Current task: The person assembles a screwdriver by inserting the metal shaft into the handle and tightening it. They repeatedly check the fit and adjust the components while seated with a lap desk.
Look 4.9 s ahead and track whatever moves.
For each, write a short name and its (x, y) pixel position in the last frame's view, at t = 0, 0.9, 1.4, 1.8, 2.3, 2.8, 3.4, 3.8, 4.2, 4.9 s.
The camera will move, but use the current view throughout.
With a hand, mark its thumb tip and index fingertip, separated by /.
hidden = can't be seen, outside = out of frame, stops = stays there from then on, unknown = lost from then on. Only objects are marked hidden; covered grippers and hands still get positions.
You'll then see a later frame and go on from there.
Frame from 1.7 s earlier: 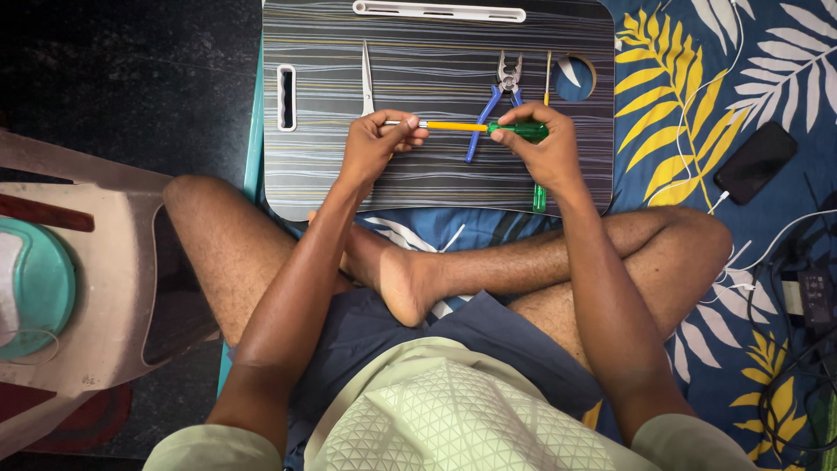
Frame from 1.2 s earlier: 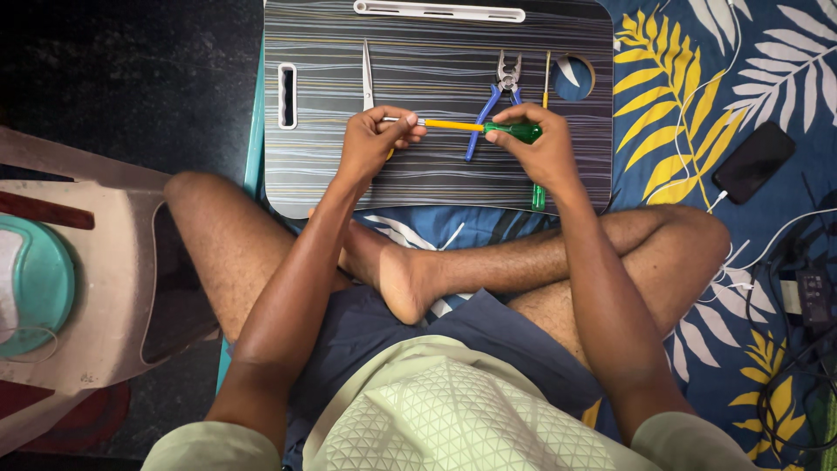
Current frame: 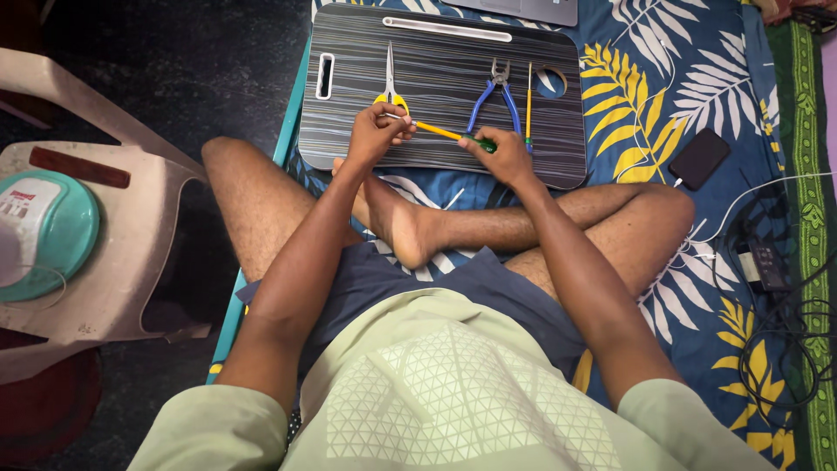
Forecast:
green screwdriver handle: (481, 143) (500, 126) (529, 94) (546, 81) (493, 66) (497, 60) (549, 98) (552, 95) (541, 103) (520, 119)
yellow-sleeved metal screwdriver shaft: (426, 127) (433, 117) (467, 106) (484, 119) (463, 106) (469, 101) (485, 115) (488, 111) (472, 102) (457, 102)
left hand: (407, 120)/(406, 115) (412, 113)/(410, 110) (428, 116)/(432, 112) (457, 147)/(454, 137) (459, 132)/(451, 124) (460, 132)/(453, 125) (457, 131)/(450, 125) (458, 127)/(448, 120) (444, 103)/(439, 102) (429, 87)/(427, 94)
right hand: (460, 145)/(476, 148) (486, 127)/(492, 120) (548, 82)/(547, 78) (532, 82)/(538, 61) (524, 34)/(488, 76) (513, 38)/(489, 57) (545, 86)/(552, 77) (554, 88)/(556, 74) (550, 84)/(545, 115) (516, 110)/(509, 128)

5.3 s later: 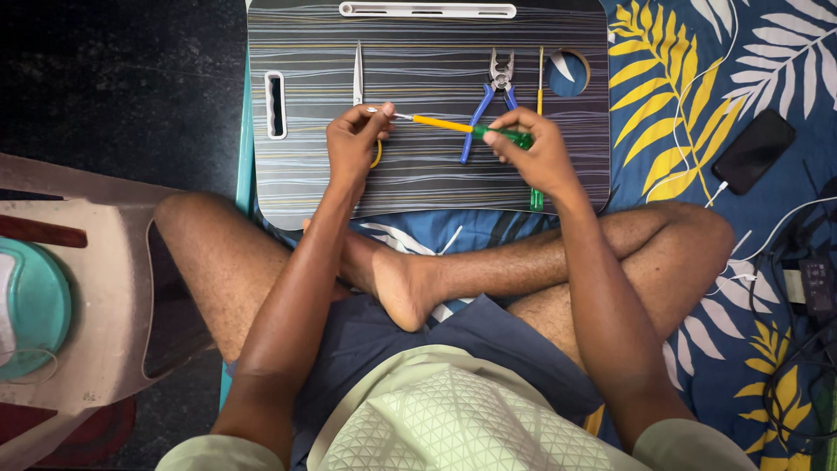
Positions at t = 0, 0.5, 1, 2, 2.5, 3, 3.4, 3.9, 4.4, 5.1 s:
green screwdriver handle: (504, 136) (486, 156) (473, 179) (407, 212) (406, 209) (410, 214) (435, 202) (581, 147) (511, 255) (500, 197)
yellow-sleeved metal screwdriver shaft: (424, 119) (413, 128) (400, 140) (383, 138) (382, 136) (381, 141) (411, 163) (572, 114) (495, 180) (461, 151)
left hand: (390, 107)/(392, 116) (382, 103)/(388, 123) (384, 104)/(400, 137) (387, 106)/(387, 151) (387, 104)/(388, 150) (384, 107)/(387, 153) (427, 149)/(425, 155) (250, 240)/(247, 233) (183, 312)/(196, 303) (285, 303)/(229, 274)
right hand: (485, 137)/(489, 131) (470, 155)/(473, 159) (453, 172)/(458, 179) unknown

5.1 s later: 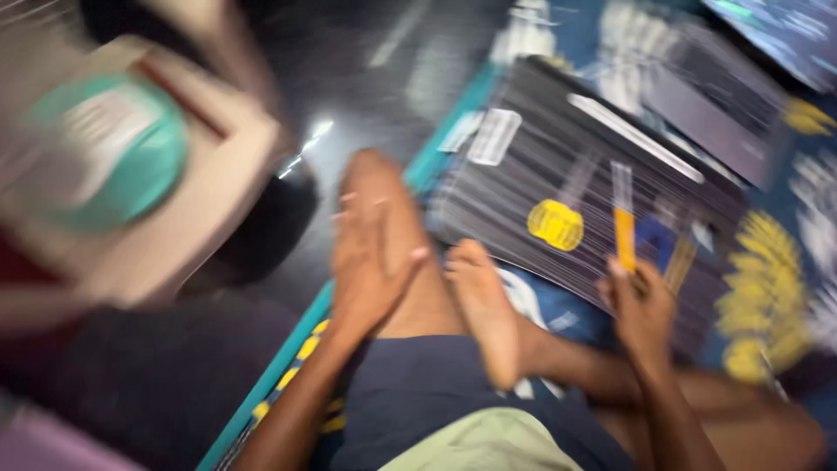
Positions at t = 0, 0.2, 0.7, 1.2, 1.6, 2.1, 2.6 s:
green screwdriver handle: (636, 280) (667, 282) (641, 279) (648, 262) (620, 251) (623, 251) (631, 259)
yellow-sleeved metal screwdriver shaft: (624, 224) (655, 219) (703, 218) (755, 239) (821, 277) (773, 256) (740, 245)
left hand: (420, 254)/(386, 202) (488, 272)/(473, 223) (645, 277)/(639, 267) (651, 266)/(644, 277) (625, 258)/(626, 256) (631, 257)/(631, 250) (638, 261)/(637, 265)
right hand: (614, 267)/(612, 262) (650, 264)/(653, 260) (669, 251)/(651, 243) (713, 252)/(699, 248) (807, 276)/(780, 269) (737, 256)/(710, 249) (695, 252)/(671, 245)

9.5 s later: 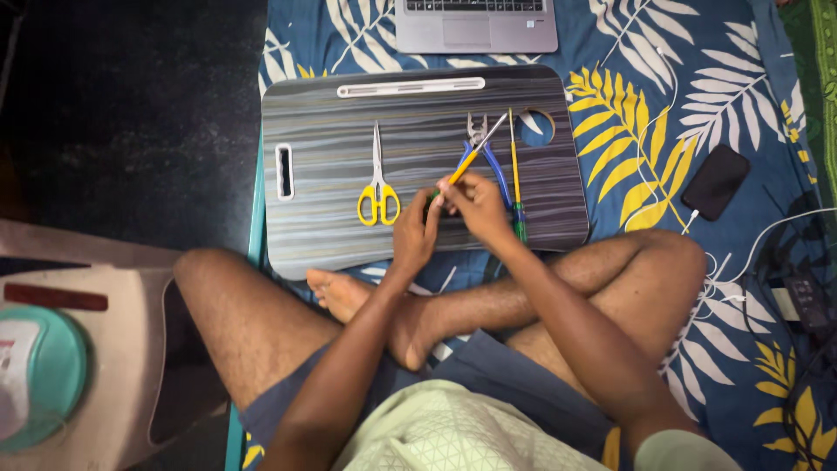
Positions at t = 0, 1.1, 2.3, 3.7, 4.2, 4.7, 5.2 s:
green screwdriver handle: (433, 199) (456, 205) (444, 204) (453, 212) (454, 202) stops
yellow-sleeved metal screwdriver shaft: (476, 150) (517, 152) (527, 149) (495, 167) (509, 157) (506, 164) (507, 156)
left hand: (440, 199)/(438, 193) (477, 195)/(475, 179) (467, 201)/(458, 190) (471, 209)/(462, 197) (475, 202)/(463, 189) (471, 203)/(458, 191) (471, 199)/(470, 192)
right hand: (444, 186)/(441, 184) (506, 154)/(497, 160) (525, 148)/(514, 151) (483, 179)/(477, 179) (497, 162)/(488, 166) (518, 151)/(509, 154) (506, 155)/(496, 154)

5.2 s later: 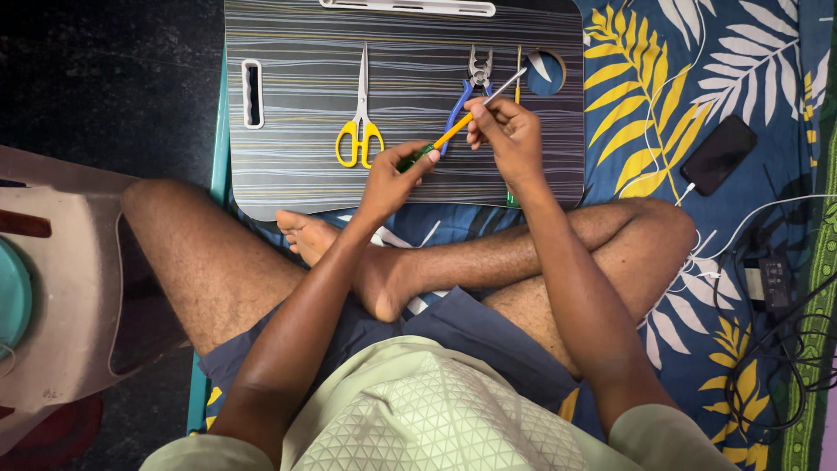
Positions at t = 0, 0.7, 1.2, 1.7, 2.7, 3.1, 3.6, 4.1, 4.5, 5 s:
green screwdriver handle: (415, 158) (418, 154) (429, 142) (428, 143) (418, 155) (417, 156) (415, 156) (417, 157) (421, 151) (433, 137)
yellow-sleeved metal screwdriver shaft: (477, 110) (483, 111) (507, 96) (507, 97) (485, 109) (484, 109) (482, 110) (484, 110) (495, 104) (517, 100)
left hand: (435, 156)/(437, 148) (436, 154)/(434, 145) (432, 153)/(428, 138) (432, 154)/(428, 137) (435, 154)/(431, 146) (436, 156)/(430, 147) (435, 156)/(431, 147) (437, 155)/(432, 147) (434, 154)/(426, 143) (424, 155)/(417, 141)
right hand: (476, 108)/(466, 106) (442, 142)/(436, 134) (460, 123)/(457, 117) (463, 124)/(461, 116) (446, 138)/(442, 132) (445, 138)/(440, 131) (443, 139)/(440, 131) (444, 140)/(441, 133) (452, 133)/(449, 126) (470, 121)/(469, 115)

